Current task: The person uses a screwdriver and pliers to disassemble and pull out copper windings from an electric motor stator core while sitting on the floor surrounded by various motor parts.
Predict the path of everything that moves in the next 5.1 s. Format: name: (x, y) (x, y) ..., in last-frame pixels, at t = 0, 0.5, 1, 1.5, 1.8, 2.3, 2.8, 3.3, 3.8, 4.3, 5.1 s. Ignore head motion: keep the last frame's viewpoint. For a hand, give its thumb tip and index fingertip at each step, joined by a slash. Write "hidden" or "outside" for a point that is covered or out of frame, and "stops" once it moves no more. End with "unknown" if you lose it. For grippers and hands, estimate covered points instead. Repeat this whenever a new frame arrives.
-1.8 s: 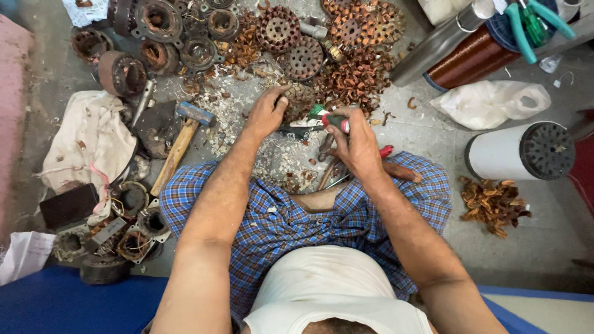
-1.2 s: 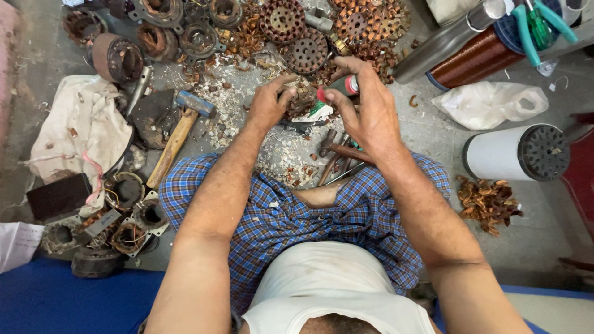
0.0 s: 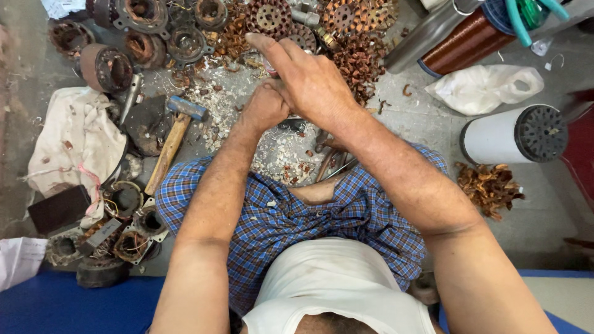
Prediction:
round stator core with copper windings: hidden (293, 99) (294, 100) (295, 100) (296, 98) (293, 100) (296, 99) (292, 102) (297, 96) (286, 86) (287, 88)
red and grey handled flat screwdriver: (273, 67) (280, 63) (284, 65) (284, 66) (290, 64) (289, 68) (282, 66) (310, 96) (324, 85) (309, 114) (328, 133)
small hammer with brown wooden handle: (336, 145) (352, 149) (364, 81) (497, 24) (331, 39) (388, 48) (358, 156) (374, 146) stops
left hand: (299, 91)/(297, 97) (299, 90)/(293, 87) (300, 93)/(290, 92) (299, 94)/(286, 92) (302, 92)/(287, 88) (300, 97)/(293, 90) (291, 100)/(291, 88) (287, 103)/(303, 79) (299, 100)/(300, 85) (278, 78)/(276, 73) (278, 86)/(277, 77)
right hand: (268, 86)/(254, 33) (345, 151)/(351, 130) (387, 112)/(370, 90) (412, 77)/(414, 8) (389, 96)/(382, 37) (403, 97)/(406, 51) (347, 154)/(354, 133) (294, 94)/(302, 88) (307, 83)/(314, 77) (300, 115)/(299, 113) (323, 143)/(329, 132)

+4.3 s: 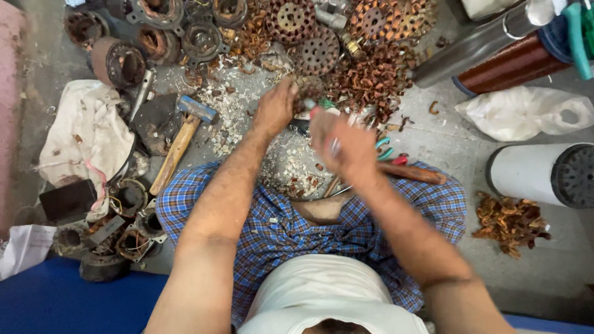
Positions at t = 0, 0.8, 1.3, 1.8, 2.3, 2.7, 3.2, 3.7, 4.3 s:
round stator core with copper windings: (303, 95) (303, 97) (296, 101) (310, 113) (317, 122) (310, 127) (312, 134) (296, 111) (302, 132)
red and grey handled flat screwdriver: (324, 128) (362, 156) (415, 165) (528, 242) (482, 209) (423, 210) (318, 273) outside (422, 150)
left hand: (294, 87)/(293, 80) (295, 94)/(294, 85) (271, 89)/(273, 84) (300, 102)/(300, 96) (316, 110)/(314, 104) (313, 115)/(310, 109) (320, 121)/(318, 115) (302, 90)/(292, 89) (314, 130)/(311, 117)
right hand: (315, 128)/(313, 126) (337, 158)/(344, 147) (427, 146)/(426, 143) (455, 122)/(454, 122) (470, 103)/(467, 104) (464, 99)/(459, 103) (402, 114)/(409, 117) (324, 198)/(337, 198) (436, 128)/(441, 126)

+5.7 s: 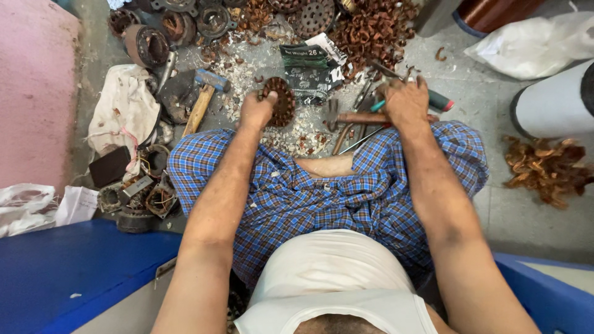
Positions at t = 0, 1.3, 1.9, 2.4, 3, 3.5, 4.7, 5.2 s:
round stator core with copper windings: (277, 102) (273, 74) (269, 68) (268, 68) (270, 67) (285, 71) (280, 65) (280, 68)
red and grey handled flat screwdriver: (418, 92) (374, 90) stops
teal-handled long-nose pliers: (377, 107) (386, 68) (306, 125) (307, 122) (306, 120) (301, 123) (334, 111) (320, 116)
left hand: (274, 95)/(266, 94) (269, 72)/(248, 80) (264, 64)/(250, 70) (263, 63)/(256, 58) (269, 64)/(260, 59) (279, 67)/(267, 65) (279, 69)/(263, 59) (279, 71)/(256, 62)
right hand: (383, 109)/(381, 98) (393, 72)/(395, 86) (315, 135)/(316, 135) (316, 131)/(321, 136) (316, 131)/(321, 134) (322, 125)/(319, 144) (343, 119)/(341, 121) (326, 125)/(331, 133)

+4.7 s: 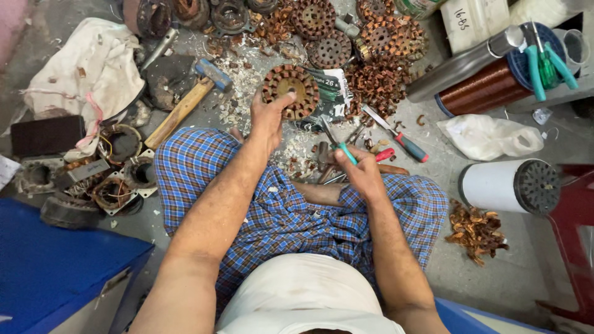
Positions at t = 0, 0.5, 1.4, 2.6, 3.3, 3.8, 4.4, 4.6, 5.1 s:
round stator core with copper windings: (291, 92) (291, 95) (296, 100) (297, 95) (301, 95) (303, 100) (297, 96) (298, 98) (307, 105)
teal-handled long-nose pliers: (339, 146) (328, 148) (322, 147) (334, 148) (325, 148) (334, 158) (355, 145) (342, 146) (334, 151)
left hand: (293, 96)/(272, 81) (294, 97)/(264, 82) (295, 100)/(276, 87) (290, 92)/(267, 80) (297, 91)/(278, 80) (303, 92)/(286, 80) (296, 98)/(268, 88) (297, 99)/(270, 87) (306, 103)/(281, 89)
right hand: (339, 154)/(333, 155) (325, 156)/(323, 164) (319, 151)/(314, 158) (329, 157)/(329, 163) (320, 153)/(320, 169) (325, 160)/(334, 160) (350, 153)/(349, 156) (336, 155)/(335, 160) (332, 157)/(330, 170)

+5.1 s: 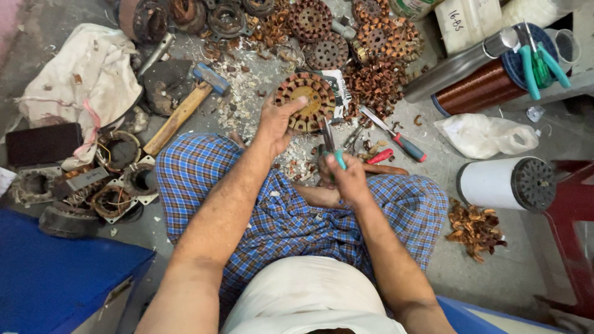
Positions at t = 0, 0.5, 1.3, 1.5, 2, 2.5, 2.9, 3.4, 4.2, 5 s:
round stator core with copper windings: (304, 103) (290, 100) (300, 97) (296, 96) (292, 93) (296, 93) (297, 95) (304, 102) (288, 92) (300, 100)
teal-handled long-nose pliers: (332, 149) (369, 124) (331, 146) (344, 146) (360, 133) (337, 143) (341, 143) (339, 144) (357, 130) (332, 143)
left hand: (304, 101)/(278, 87) (292, 98)/(273, 80) (298, 97)/(275, 83) (297, 99)/(273, 82) (289, 96)/(268, 81) (286, 84)/(268, 82) (288, 86)/(272, 80) (299, 93)/(282, 81) (292, 97)/(268, 78) (303, 102)/(281, 81)
right hand: (331, 155)/(329, 169) (361, 128)/(363, 134) (326, 152)/(329, 163) (348, 153)/(337, 169) (352, 141)/(352, 148) (334, 152)/(332, 155) (339, 154)/(338, 157) (335, 151)/(336, 160) (352, 137)/(353, 147) (327, 149)/(324, 163)

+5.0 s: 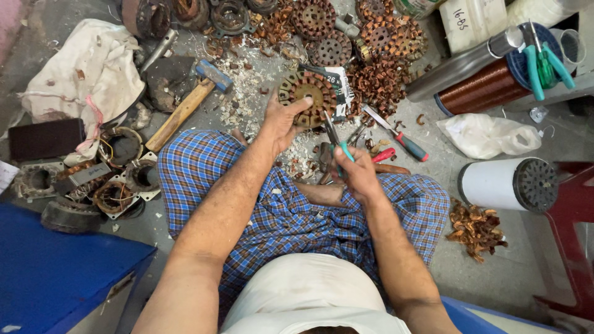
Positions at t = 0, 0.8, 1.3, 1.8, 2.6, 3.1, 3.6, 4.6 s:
round stator core with copper windings: (307, 99) (302, 90) (305, 93) (299, 91) (303, 91) (311, 94) (293, 92) (304, 97)
teal-handled long-nose pliers: (338, 143) (342, 146) (334, 143) (395, 109) (338, 146) (335, 141) (374, 123) (348, 158)
left hand: (310, 102)/(288, 81) (297, 92)/(274, 78) (300, 93)/(278, 82) (300, 98)/(273, 78) (305, 97)/(278, 76) (312, 104)/(290, 79) (297, 98)/(271, 75) (301, 95)/(281, 78)
right hand: (333, 149)/(330, 163) (339, 157)/(334, 160) (329, 150)/(326, 161) (382, 114)/(379, 123) (334, 153)/(332, 157) (328, 147)/(324, 157) (366, 126)/(364, 130) (338, 156)/(337, 153)

